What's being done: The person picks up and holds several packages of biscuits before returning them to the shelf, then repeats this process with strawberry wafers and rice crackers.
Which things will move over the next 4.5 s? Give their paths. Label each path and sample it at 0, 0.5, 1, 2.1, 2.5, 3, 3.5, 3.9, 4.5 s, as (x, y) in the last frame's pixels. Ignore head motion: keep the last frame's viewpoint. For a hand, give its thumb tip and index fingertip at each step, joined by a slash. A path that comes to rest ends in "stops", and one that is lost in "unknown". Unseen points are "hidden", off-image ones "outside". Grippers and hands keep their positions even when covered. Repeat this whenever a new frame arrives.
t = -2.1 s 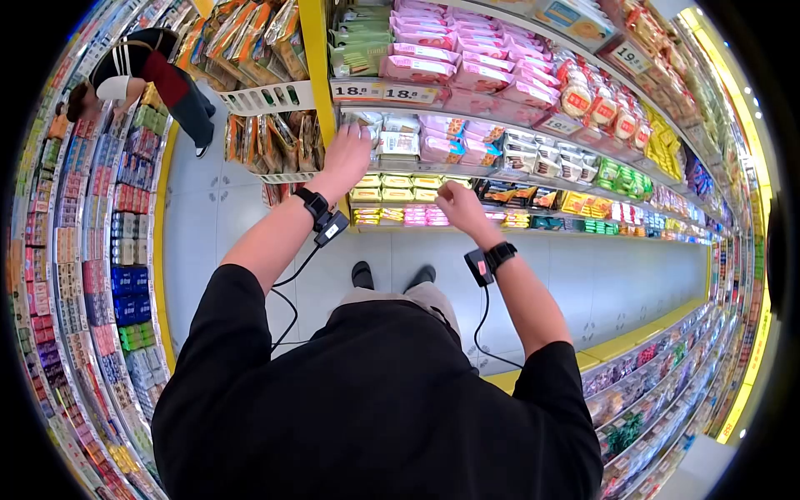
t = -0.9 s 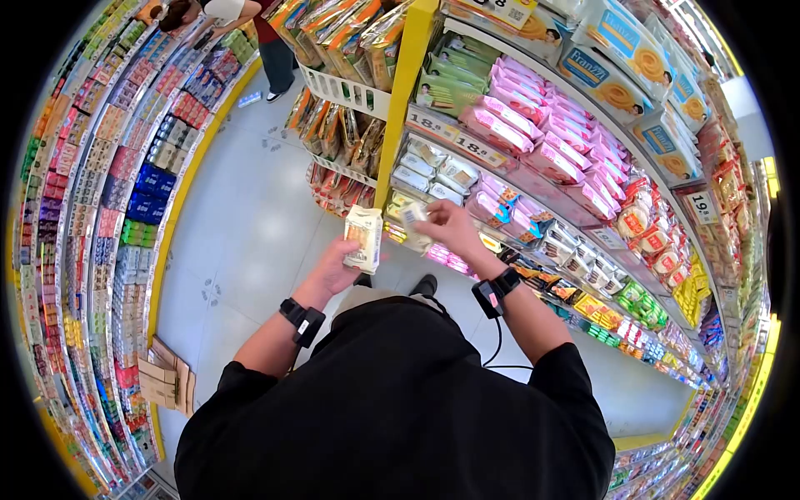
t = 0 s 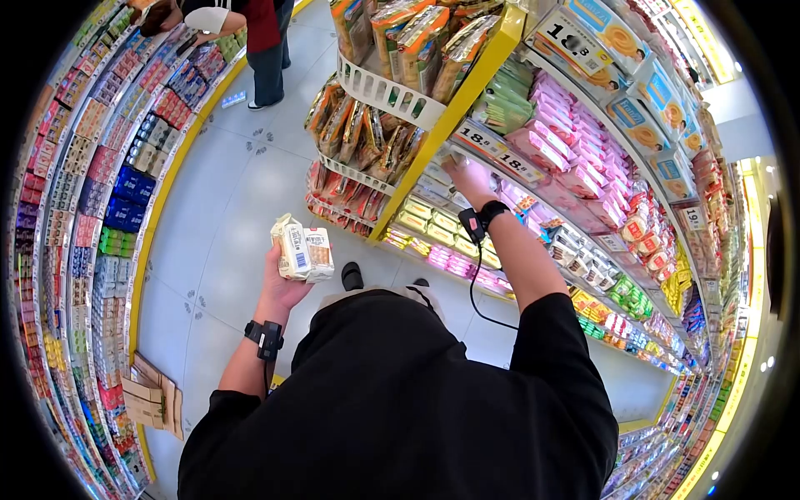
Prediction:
white biscuit pack: (291, 247) (297, 237) (351, 219) (319, 247) (270, 264) (260, 279) (264, 280) (278, 271) (283, 263)
white biscuit pack: (319, 252) (323, 244) (374, 233) (348, 251) (296, 257) (285, 269) (289, 270) (305, 263) (309, 257)
white biscuit pack: (452, 165) (468, 174) (474, 227) (379, 243) (318, 240) (300, 252) (305, 254) (325, 251) (326, 245)
white biscuit pack: hidden hidden hidden (476, 181) (467, 177) (465, 177) (455, 181) (442, 191) (435, 192)
left hand: (271, 241)/(307, 227) (279, 229)/(314, 217) (340, 208)/(370, 204) (290, 241)/(371, 217) (246, 263)/(307, 214) (240, 283)/(285, 228) (244, 283)/(288, 231) (262, 271)/(309, 226) (266, 262)/(311, 222)
right hand: (443, 168)/(455, 160) (461, 181)/(476, 173) (471, 227)/(470, 225) (430, 204)/(440, 210) (475, 184)/(477, 166) (464, 182)/(469, 158) (457, 197)/(458, 169) (444, 207)/(442, 177) (435, 207)/(435, 179)

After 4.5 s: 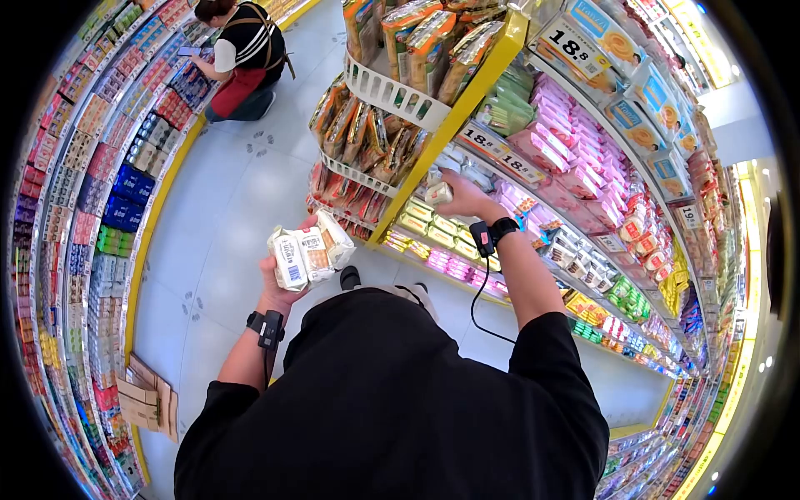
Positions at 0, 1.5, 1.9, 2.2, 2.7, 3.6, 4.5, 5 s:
white biscuit pack: (289, 259) (384, 205) (376, 223) (362, 250) (380, 245) (466, 228) (393, 203) (352, 211)
white biscuit pack: (315, 252) (405, 212) (398, 229) (386, 250) (403, 244) (483, 236) (414, 216) (376, 222)
white biscuit pack: (335, 239) (421, 207) (415, 223) (403, 241) (420, 236) (492, 231) (486, 225) (479, 185)
white biscuit pack: (439, 192) (508, 234) (478, 176) (460, 166) (456, 166) (513, 184) hidden hidden
left hand: (272, 257)/(317, 219) (378, 198)/(406, 185) (367, 217)/(395, 201) (353, 245)/(376, 221) (373, 239)/(391, 217) (470, 219)/(484, 214) (390, 185)/(419, 189) (345, 195)/(375, 194)
right hand: (438, 208)/(438, 181) (502, 237)/(511, 228) (474, 185)/(483, 174) (455, 176)/(463, 172) (455, 164)/(454, 167) (487, 227)/(478, 229) (486, 228)/(491, 226) (480, 196)/(490, 187)

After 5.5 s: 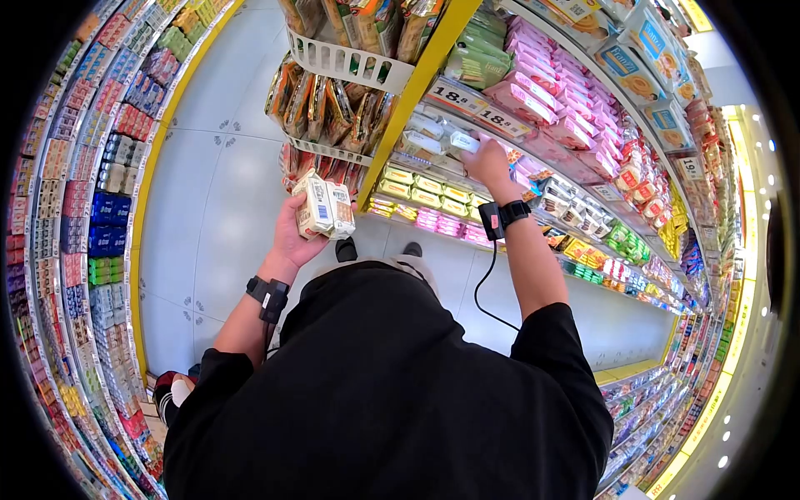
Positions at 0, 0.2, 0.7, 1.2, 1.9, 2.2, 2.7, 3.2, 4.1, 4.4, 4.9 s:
white biscuit pack: (314, 204) (315, 204) (320, 206) (326, 203) (412, 193) (425, 195) (386, 198) (320, 221) (318, 225) (326, 218) (427, 197)
white biscuit pack: (339, 210) (340, 210) (342, 213) (346, 209) (422, 200) (441, 204) (473, 158) (458, 135) stops
white biscuit pack: (461, 145) (463, 152) (453, 152) (451, 154) (452, 161) stops
left hand: (301, 191)/(333, 181) (303, 191)/(334, 181) (305, 192)/(336, 182) (310, 189)/(341, 180) (404, 177)/(426, 171) (416, 181)/(435, 178) (378, 179)/(399, 179) (313, 205)/(333, 196) (310, 210)/(330, 201) (316, 203)/(335, 196) (414, 187)/(420, 181)
right hand: (463, 154)/(470, 139) (464, 157)/(470, 139) (455, 163)/(461, 147) (457, 169)/(458, 150) (432, 202)/(427, 201) (436, 212)/(443, 201) (474, 168)/(489, 152) (463, 143)/(467, 133) (450, 149)/(453, 134) (442, 149)/(455, 128) (438, 204)/(434, 196)

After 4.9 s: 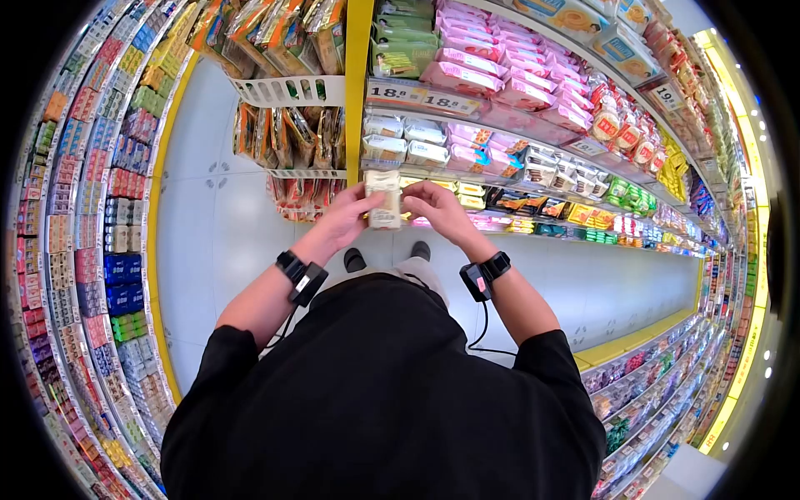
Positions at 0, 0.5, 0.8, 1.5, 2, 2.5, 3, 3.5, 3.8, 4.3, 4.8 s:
white biscuit pack: (382, 199) (433, 190) (449, 189) (455, 153) (421, 131) (408, 127) (421, 128) (421, 128) (421, 128) hidden hidden
left hand: (379, 191)/(386, 182) (421, 188)/(423, 186) (432, 185)/(431, 185) (392, 195)/(399, 201) (346, 233)/(353, 234) (330, 245)/(339, 245) (322, 234)/(331, 235) (353, 220)/(358, 212) (393, 200)/(397, 189) (464, 152)/(456, 128) (471, 144)/(458, 135)
right hand: (406, 202)/(403, 194) (430, 201)/(429, 190) (443, 197)/(439, 186) (445, 152)/(438, 153) (402, 112)/(403, 112) (389, 120)/(391, 109) (385, 118)/(388, 107) (464, 187)/(465, 171) (496, 219)/(500, 208) (522, 218)/(525, 207) (536, 209)/(539, 198)

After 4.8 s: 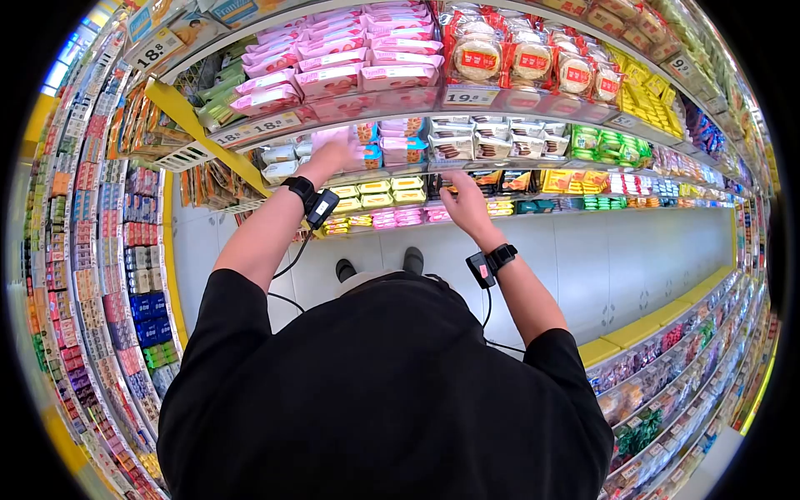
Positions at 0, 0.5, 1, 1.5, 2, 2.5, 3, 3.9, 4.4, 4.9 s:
pink and blue biscuit pack: (361, 156) (356, 157) (328, 211) (337, 219) (397, 232) (396, 242) (383, 234) (358, 166) (360, 154) (361, 152)
pink and blue biscuit pack: (405, 152) (405, 152) (401, 146) (401, 156) (414, 215) (410, 226) (399, 223) (398, 153) (397, 140) (397, 139)
left hand: (360, 142)/(352, 136) (350, 143)/(333, 132) (327, 203)/(331, 199) (336, 215)/(346, 201) (397, 241)/(402, 222) (402, 248)/(402, 237) (379, 213)/(391, 228) (352, 181)/(350, 155) (350, 151)/(358, 131) (357, 156)/(356, 133)
right hand: (443, 191)/(445, 176) (443, 168)/(444, 153) (405, 135)/(415, 131) (408, 171)/(418, 154) (413, 223)/(411, 210) (404, 219)/(402, 215) (401, 215)/(407, 204) (408, 164)/(405, 143) (408, 145)/(403, 122) (406, 148)/(403, 122)

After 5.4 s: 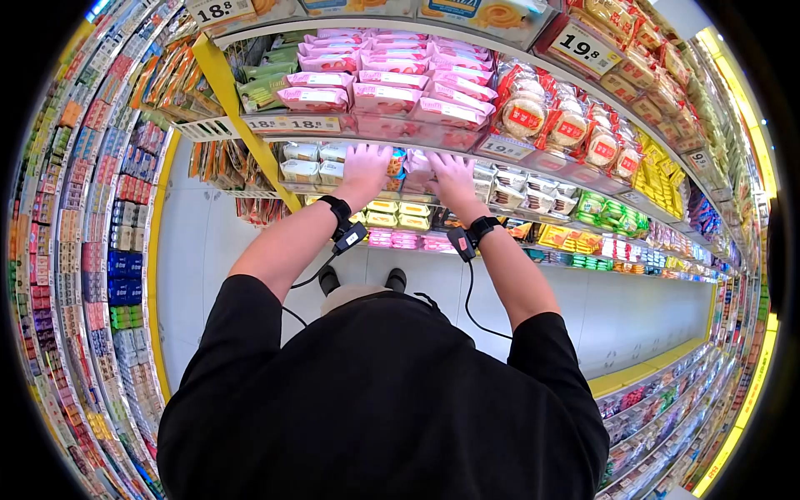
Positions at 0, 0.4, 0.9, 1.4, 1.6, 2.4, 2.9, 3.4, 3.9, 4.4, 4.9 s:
pink strawberry wafer pack: (314, 97) (314, 97) (314, 97) (314, 97) (314, 97) (314, 97) (314, 97) (321, 97) (322, 95) (302, 91) (250, 170)
pink strawberry wafer pack: (450, 114) (450, 114) (450, 114) (450, 114) (450, 114) (450, 114) (450, 114) (444, 103) (444, 104) (378, 92) (363, 107)
left hand: (385, 179)/(387, 154) (388, 181)/(386, 153) (383, 176)/(385, 155) (385, 180)/(389, 151) (397, 183)/(396, 147) (320, 207)/(314, 192) (312, 116)/(308, 84) (314, 97)/(312, 88) (315, 102)/(315, 92) (282, 106)/(279, 79) (231, 174)/(244, 151)
right hand: (428, 184)/(427, 151) (427, 186)/(430, 153) (426, 179)/(431, 155) (427, 178)/(432, 154) (427, 174)/(437, 154) (459, 201)/(462, 193) (429, 120)/(439, 101) (436, 111)/(435, 95) (426, 117)/(427, 104) (381, 112)/(388, 88) (350, 130)/(362, 108)

